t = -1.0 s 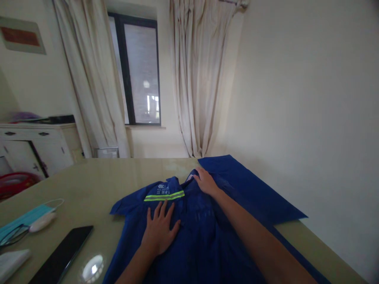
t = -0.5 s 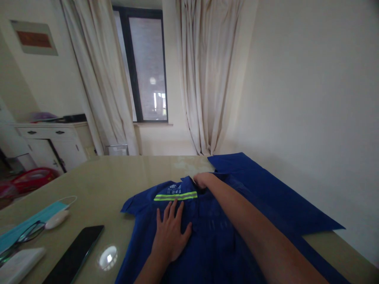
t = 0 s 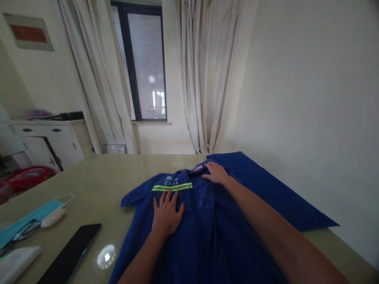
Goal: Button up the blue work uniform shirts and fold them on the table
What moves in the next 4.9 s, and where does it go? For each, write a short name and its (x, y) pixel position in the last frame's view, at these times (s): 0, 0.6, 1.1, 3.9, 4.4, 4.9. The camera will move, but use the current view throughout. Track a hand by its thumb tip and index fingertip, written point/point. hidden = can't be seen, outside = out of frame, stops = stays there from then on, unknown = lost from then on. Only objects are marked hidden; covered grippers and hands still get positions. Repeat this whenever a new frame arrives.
blue work shirt with yellow reflective stripes: (197, 219) (192, 212) (192, 210) (180, 208) (182, 209) (177, 205)
left hand: (182, 204)/(177, 191) (178, 195)/(174, 185) (170, 191)/(172, 187) (189, 216)/(202, 204) (207, 230)/(206, 242) (189, 220)/(192, 221)
right hand: (204, 175)/(204, 165) (217, 200)/(218, 185) (221, 221)/(217, 202) unknown

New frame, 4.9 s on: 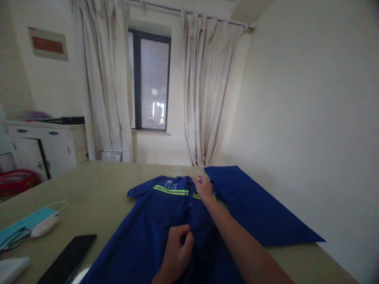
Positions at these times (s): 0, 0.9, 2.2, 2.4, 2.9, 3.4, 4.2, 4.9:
blue work shirt with yellow reflective stripes: (175, 216) (178, 217) (178, 209) (180, 208) (183, 206) (181, 208) (183, 210) (185, 211)
left hand: (187, 231)/(189, 233) (201, 237)/(199, 253) (187, 228)/(187, 215) (183, 218)/(185, 207) (183, 223)/(183, 220) (191, 244)/(193, 248) (192, 226)/(197, 226) (190, 233)/(195, 233)

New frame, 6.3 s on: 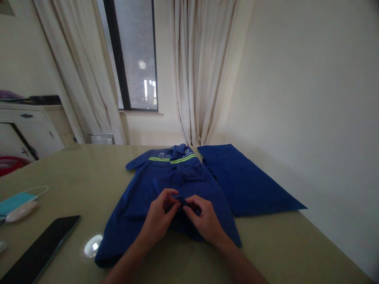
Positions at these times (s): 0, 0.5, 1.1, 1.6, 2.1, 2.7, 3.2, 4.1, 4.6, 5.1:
left hand: (179, 203)/(180, 196) (180, 205)/(182, 203) (182, 213)/(184, 206) (175, 209)/(183, 211) (178, 210)/(182, 216) (180, 211)/(181, 216) (183, 210)/(182, 211) (186, 211)/(181, 213) (184, 207)/(180, 213) (169, 212)/(175, 211)
right hand: (184, 206)/(183, 206) (184, 204)/(183, 204) (185, 206)/(186, 208) (185, 205)/(186, 209) (184, 206)/(186, 208) (183, 207)/(184, 209) (184, 202)/(185, 205) (183, 206)/(184, 210) (183, 205)/(183, 203) (175, 221)/(178, 214)

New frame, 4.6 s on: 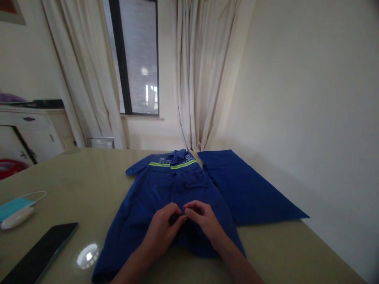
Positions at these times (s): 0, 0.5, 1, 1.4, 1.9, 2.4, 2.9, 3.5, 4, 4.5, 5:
left hand: (185, 215)/(181, 221) (169, 220)/(175, 219) (174, 221)/(180, 218) (177, 217)/(180, 217) (179, 216)/(183, 217) (177, 215)/(181, 213) (184, 212)/(182, 214) (176, 221)/(182, 221) (179, 217)/(186, 219) (179, 215)/(184, 216) (185, 212)/(182, 215)
right hand: (184, 213)/(184, 211) (175, 230)/(179, 222) (186, 216)/(189, 222) (187, 208)/(190, 218) (185, 215)/(182, 213) (186, 213)/(184, 215) (187, 215)/(183, 216) (189, 217)/(187, 219) (189, 214)/(187, 217) (187, 216)/(185, 215) (186, 217)/(185, 219)

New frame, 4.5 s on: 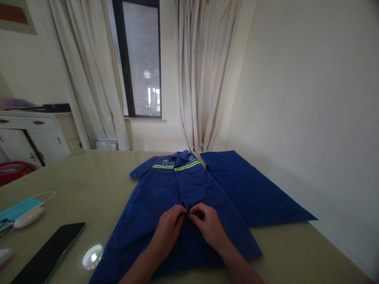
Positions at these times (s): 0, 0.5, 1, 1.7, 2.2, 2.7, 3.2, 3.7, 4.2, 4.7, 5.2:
blue work shirt with yellow reflective stripes: (180, 201) (180, 200) (179, 201) (180, 200) (179, 201) (180, 201) (178, 211) (183, 213) (183, 209) stops
left hand: (183, 215)/(188, 217) (188, 213)/(186, 216) (188, 208)/(185, 211) (187, 209)/(186, 209) (185, 217)/(193, 214) (177, 212)/(179, 200) (178, 234)/(179, 213) (179, 208)/(180, 207) (181, 204)/(184, 204) stops
right hand: (190, 216)/(189, 215) (190, 218)/(189, 219) (189, 216)/(188, 217) (189, 210)/(189, 214) (188, 210)/(188, 215) (190, 214)/(189, 221) (179, 219)/(185, 216) (193, 205)/(193, 212) (191, 200)/(189, 203) (189, 205)/(183, 199) (187, 203)/(180, 200)

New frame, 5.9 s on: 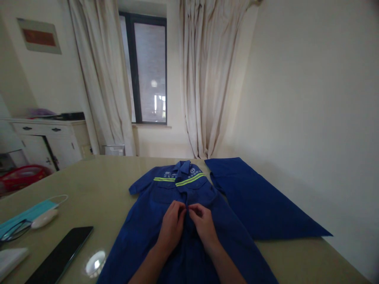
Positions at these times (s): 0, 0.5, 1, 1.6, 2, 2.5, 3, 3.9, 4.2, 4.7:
blue work shirt with yellow reflective stripes: (186, 215) (185, 216) (188, 216) (187, 218) (181, 217) (166, 217) (166, 218) (197, 225) (192, 227) (183, 213)
left hand: (184, 209)/(187, 212) (186, 208)/(188, 209) (187, 215)/(189, 211) (185, 214)/(189, 215) (171, 210)/(170, 217) (183, 205)/(183, 202) (180, 205)/(183, 204) (180, 210)/(177, 199) (176, 212)/(165, 199) (180, 217)/(179, 199)
right hand: (189, 207)/(187, 209) (190, 211)/(186, 213) (191, 210)/(190, 213) (191, 211)/(186, 213) (211, 205)/(216, 196) (188, 228)/(177, 224) (196, 206)/(197, 204) (261, 173)/(268, 165) (204, 193)/(207, 186) (184, 192)/(187, 184)

